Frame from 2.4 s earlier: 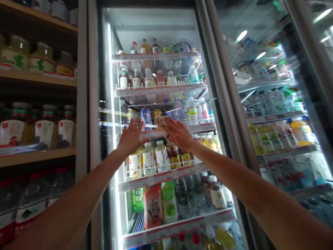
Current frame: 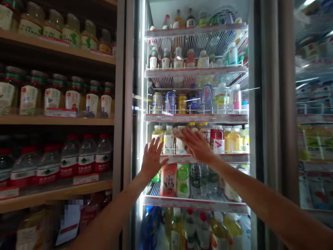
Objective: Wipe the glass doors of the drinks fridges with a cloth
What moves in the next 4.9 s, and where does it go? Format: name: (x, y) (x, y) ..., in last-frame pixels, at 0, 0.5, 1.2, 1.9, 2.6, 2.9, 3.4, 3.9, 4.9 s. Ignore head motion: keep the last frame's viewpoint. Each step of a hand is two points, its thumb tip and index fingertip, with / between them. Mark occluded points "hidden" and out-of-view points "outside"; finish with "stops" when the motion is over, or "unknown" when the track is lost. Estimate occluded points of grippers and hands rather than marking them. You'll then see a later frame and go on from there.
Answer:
small beige cleaning cloth: (180, 132) (174, 113) (150, 135) (158, 132) (159, 136) (150, 136) (169, 142) (146, 132) (142, 136)
left hand: (167, 156)/(163, 142) (153, 160)/(150, 146) (160, 139)/(152, 130) (158, 142)/(160, 132) (157, 148)/(159, 137) (157, 149)/(158, 138) (164, 152)/(168, 142) (158, 144)/(155, 133) (157, 149)/(153, 137)
right hand: (186, 144)/(178, 135) (175, 136)/(170, 124) (181, 166)/(173, 158) (196, 152)/(193, 141) (197, 151)/(193, 141) stops

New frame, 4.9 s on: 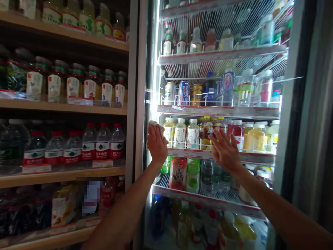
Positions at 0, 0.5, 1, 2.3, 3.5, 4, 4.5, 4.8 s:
small beige cleaning cloth: (155, 128) (181, 129) hidden (192, 155) (170, 147) (165, 157) (211, 147) (211, 167)
left hand: (169, 142)/(165, 129) (179, 155)/(169, 138) (178, 157)/(169, 140) (180, 167)/(170, 149) (154, 178)/(148, 162) (147, 189)/(144, 172) (184, 189)/(182, 170) (197, 193)/(196, 173)
right hand: (214, 147)/(210, 135) (175, 141)/(173, 131) unknown

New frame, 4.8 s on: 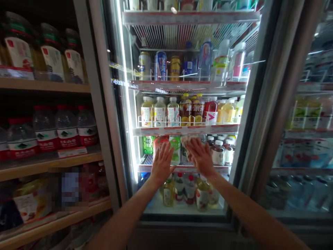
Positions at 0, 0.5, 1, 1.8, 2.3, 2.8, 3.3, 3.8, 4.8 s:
small beige cleaning cloth: (187, 142) (238, 128) (237, 133) (165, 142) (129, 158) (167, 177) (194, 161) (240, 149) (203, 143)
left hand: (175, 165)/(174, 148) (189, 166)/(189, 150) (180, 169)/(180, 154) (143, 178)/(144, 164) (125, 184)/(124, 168) (150, 182)/(149, 166) (178, 187)/(179, 170) (187, 185)/(188, 169) (169, 159)/(165, 145)
right hand: (191, 157)/(186, 148) (228, 149)/(231, 137) (224, 154)/(228, 142) (170, 164)/(163, 152) (141, 172)/(131, 163) (176, 177)/(167, 170) (199, 175)/(193, 165) (230, 168)/(234, 156) (209, 153)/(208, 141)

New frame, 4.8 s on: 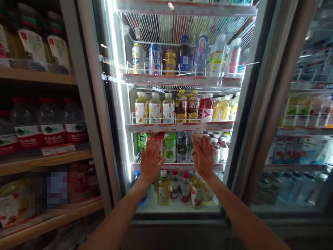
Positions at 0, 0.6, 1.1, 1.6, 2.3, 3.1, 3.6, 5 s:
small beige cleaning cloth: (198, 139) (228, 130) (214, 128) (199, 126) (235, 115) (203, 108) (174, 119) (115, 88)
left hand: (164, 156)/(159, 141) (163, 157)/(160, 143) (158, 149)/(150, 133) (156, 149)/(150, 133) (157, 142)/(151, 127) unknown
right hand: (203, 150)/(203, 137) (218, 143)/(222, 130) unknown

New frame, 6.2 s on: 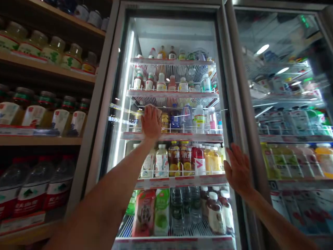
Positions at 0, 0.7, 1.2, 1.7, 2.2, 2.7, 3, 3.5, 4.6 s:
small beige cleaning cloth: (151, 110) (229, 173) (187, 148) (167, 195) (137, 177) (124, 176) (121, 175) (157, 216) (201, 195)
left hand: (163, 120)/(161, 109) (224, 177)/(234, 176) (185, 172)/(193, 162) (154, 198)/(166, 193) (131, 197)/(139, 185) (126, 198)/(130, 184) (124, 199)/(128, 185) (143, 221)/(154, 215) (191, 210)/(204, 204)
right hand: (224, 161)/(226, 147) (242, 168)/(245, 154) (220, 180)/(220, 166) (182, 183)/(177, 171) (173, 190)/(168, 177) (172, 193)/(168, 180) (170, 199)/(164, 186) (172, 206)/(164, 192) (225, 220)/(221, 202)

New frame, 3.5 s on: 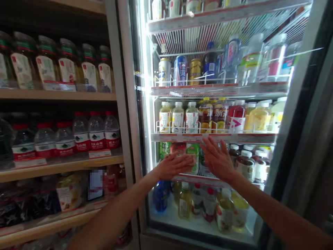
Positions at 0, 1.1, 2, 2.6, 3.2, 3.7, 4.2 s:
small beige cleaning cloth: (191, 160) (239, 149) (270, 160) (208, 138) (151, 115) (170, 129) (165, 123)
left hand: (179, 162)/(189, 160) (225, 160)/(242, 156) (248, 164)/(265, 164) (196, 149)/(209, 144) (158, 134)/(162, 123) (167, 136)/(165, 123) (160, 147)/(151, 131)
right hand: (207, 155)/(201, 142) (264, 170)/(268, 156) (284, 175)/(294, 160) (233, 158)/(236, 145) (211, 153)/(210, 140) (191, 150)/(185, 138) (170, 136)/(168, 133)

